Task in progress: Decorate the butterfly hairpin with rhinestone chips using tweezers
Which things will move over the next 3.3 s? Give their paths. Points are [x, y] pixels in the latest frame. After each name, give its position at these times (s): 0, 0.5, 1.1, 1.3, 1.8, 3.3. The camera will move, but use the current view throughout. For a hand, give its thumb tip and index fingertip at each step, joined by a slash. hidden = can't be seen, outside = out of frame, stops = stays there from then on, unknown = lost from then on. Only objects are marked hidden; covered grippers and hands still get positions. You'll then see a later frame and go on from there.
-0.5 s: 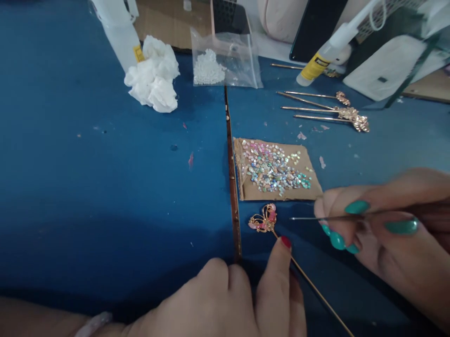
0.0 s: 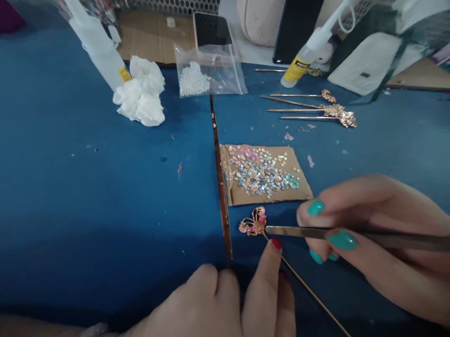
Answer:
metal tweezers: [359, 239] [342, 221] [374, 180] [367, 182] [341, 165] hidden
right hand: [318, 227]/[319, 221] [305, 218]/[313, 213] [368, 166]/[343, 190] [373, 170]/[325, 176] [327, 169]/[307, 178] [312, 216]/[311, 219]

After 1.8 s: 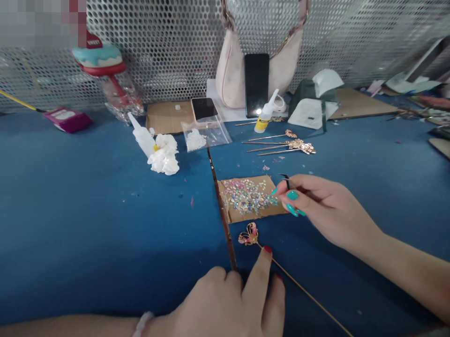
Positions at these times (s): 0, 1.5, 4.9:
metal tweezers: [289, 187] hidden [297, 250]
left hand: [268, 312]/[273, 279] [269, 308]/[274, 284] [268, 291]/[283, 273]
right hand: [279, 191]/[276, 197] [278, 222]/[274, 222] [278, 239]/[274, 250]

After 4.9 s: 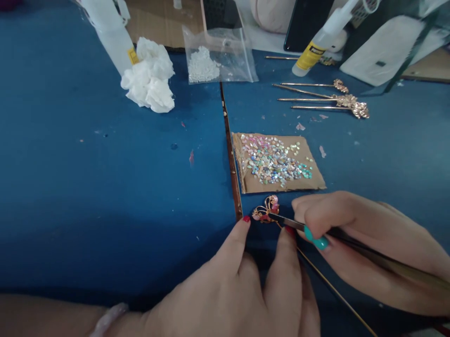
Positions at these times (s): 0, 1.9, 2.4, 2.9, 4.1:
left hand: [293, 288]/[302, 259] [295, 291]/[300, 268] [295, 287]/[302, 263] [293, 293]/[307, 265] [296, 282]/[305, 260]

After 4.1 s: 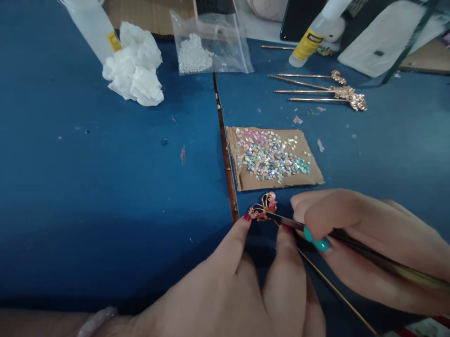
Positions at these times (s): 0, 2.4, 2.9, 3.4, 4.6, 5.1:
metal tweezers: [359, 248] hidden hidden [391, 233] hidden hidden
left hand: [295, 282]/[303, 259] [290, 294]/[300, 265] [298, 294]/[301, 264] [290, 299]/[297, 270] [282, 300]/[279, 294] outside/[300, 295]

